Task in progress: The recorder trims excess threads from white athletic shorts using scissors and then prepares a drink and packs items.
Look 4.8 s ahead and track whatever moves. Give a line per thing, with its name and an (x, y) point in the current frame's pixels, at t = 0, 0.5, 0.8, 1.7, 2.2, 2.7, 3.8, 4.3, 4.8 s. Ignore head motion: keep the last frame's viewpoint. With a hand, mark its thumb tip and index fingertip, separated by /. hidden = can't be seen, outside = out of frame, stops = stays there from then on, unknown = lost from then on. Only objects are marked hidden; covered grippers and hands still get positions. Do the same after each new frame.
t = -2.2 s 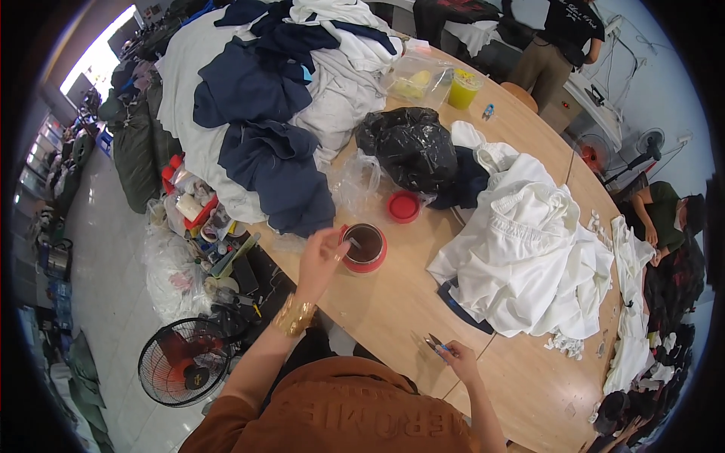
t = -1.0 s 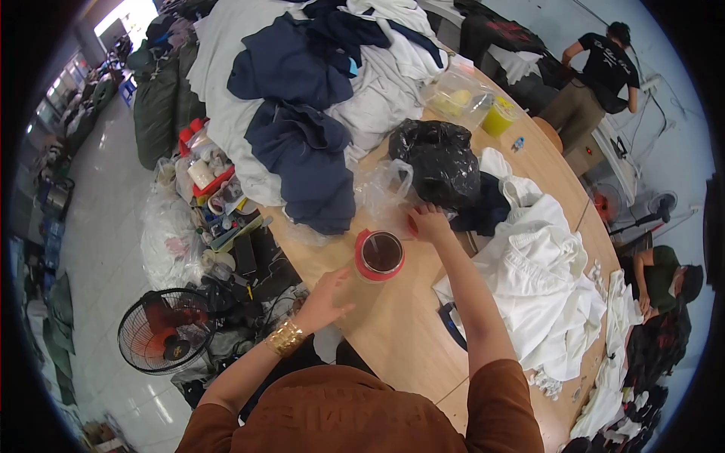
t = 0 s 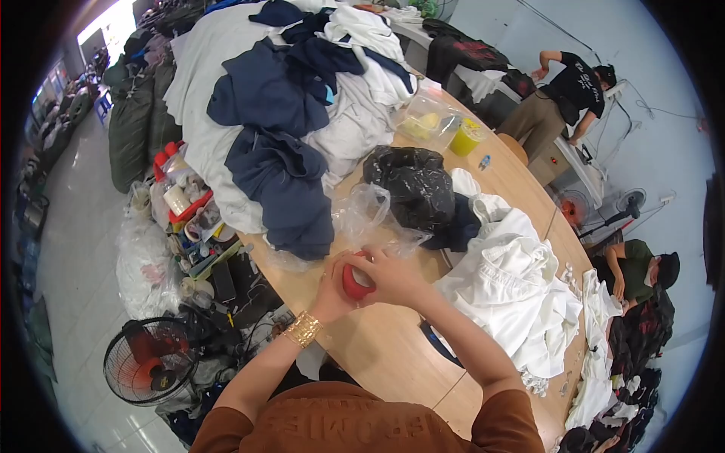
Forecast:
red and cream thermos jar: (356, 284) (358, 282) (354, 284) (362, 281) (359, 282) (354, 276) (224, 280) (231, 265) (232, 260)
red thermos lid: (359, 279) (362, 275) (358, 278) (363, 276) (361, 277) (356, 272) (223, 276) (229, 260) (228, 255)
left hand: (367, 301)/(351, 254) (367, 302)/(351, 253) (368, 301)/(351, 253) (378, 301)/(354, 252) (370, 302)/(355, 258) (370, 296)/(348, 255) (266, 354)/(264, 351) (264, 358)/(264, 353) (276, 350)/(281, 347)
right hand: (355, 295)/(360, 252) (361, 271)/(368, 251) (358, 283)/(363, 261) (363, 276)/(373, 249) (356, 301)/(345, 266) (351, 287)/(356, 254) (233, 293)/(231, 264) (233, 279)/(231, 254) (262, 277)/(262, 260)

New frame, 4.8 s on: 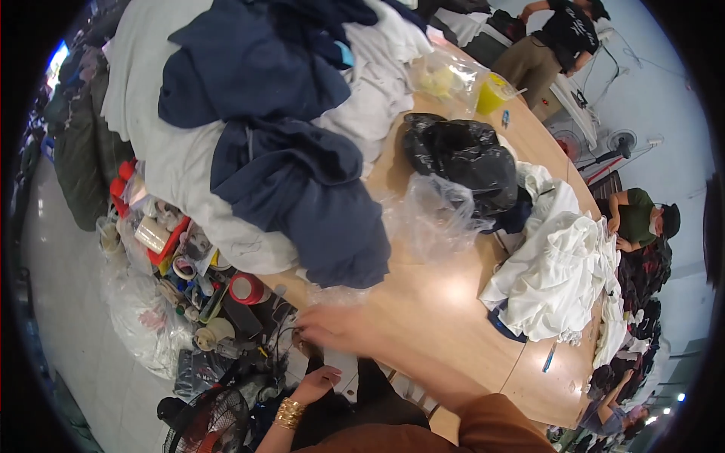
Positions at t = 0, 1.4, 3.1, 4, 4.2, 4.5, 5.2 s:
black plastic bag: (464, 161) (554, 240) (325, 384) (329, 385) (321, 375) (334, 383) (323, 383)
clear plastic bag: (434, 220) (422, 293) (351, 420) (345, 411) (345, 398) (322, 398) (352, 411)
left hand: (335, 379)/(336, 372) (363, 319)/(342, 275) (345, 391)/(337, 378) (338, 391)/(342, 379) (330, 380)/(330, 377) (348, 390)/(343, 387) (337, 388)/(331, 378)
right hand: (319, 331)/(309, 310) (594, 256)/(604, 240) (323, 386)/(308, 365) (337, 378)/(332, 380) (336, 368)/(321, 364) (339, 388)/(325, 371) (336, 396)/(329, 385)

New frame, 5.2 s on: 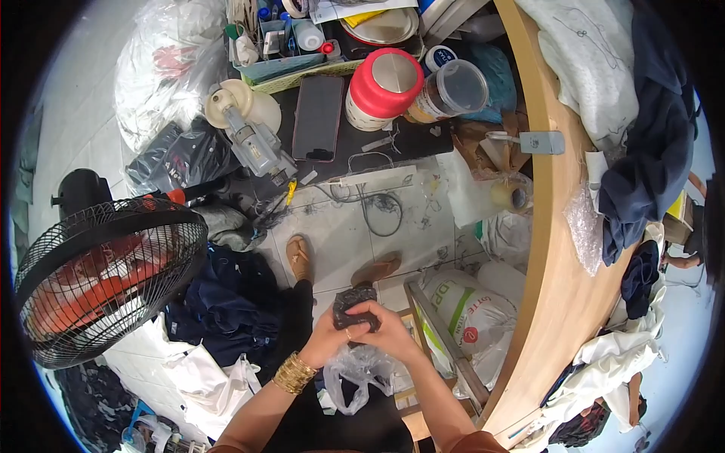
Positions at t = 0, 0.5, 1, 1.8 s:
black plastic bag: (356, 309) (370, 316) (371, 326) (399, 339)
clear plastic bag: (360, 374) (348, 346) (351, 376) (391, 397)
left hand: (363, 327)/(360, 304) (369, 331)/(364, 302) (373, 337)/(373, 320) (398, 350)/(394, 322)
right hand: (351, 335)/(352, 313) (374, 334)/(378, 282) (381, 326)/(377, 306) (407, 337)/(406, 325)

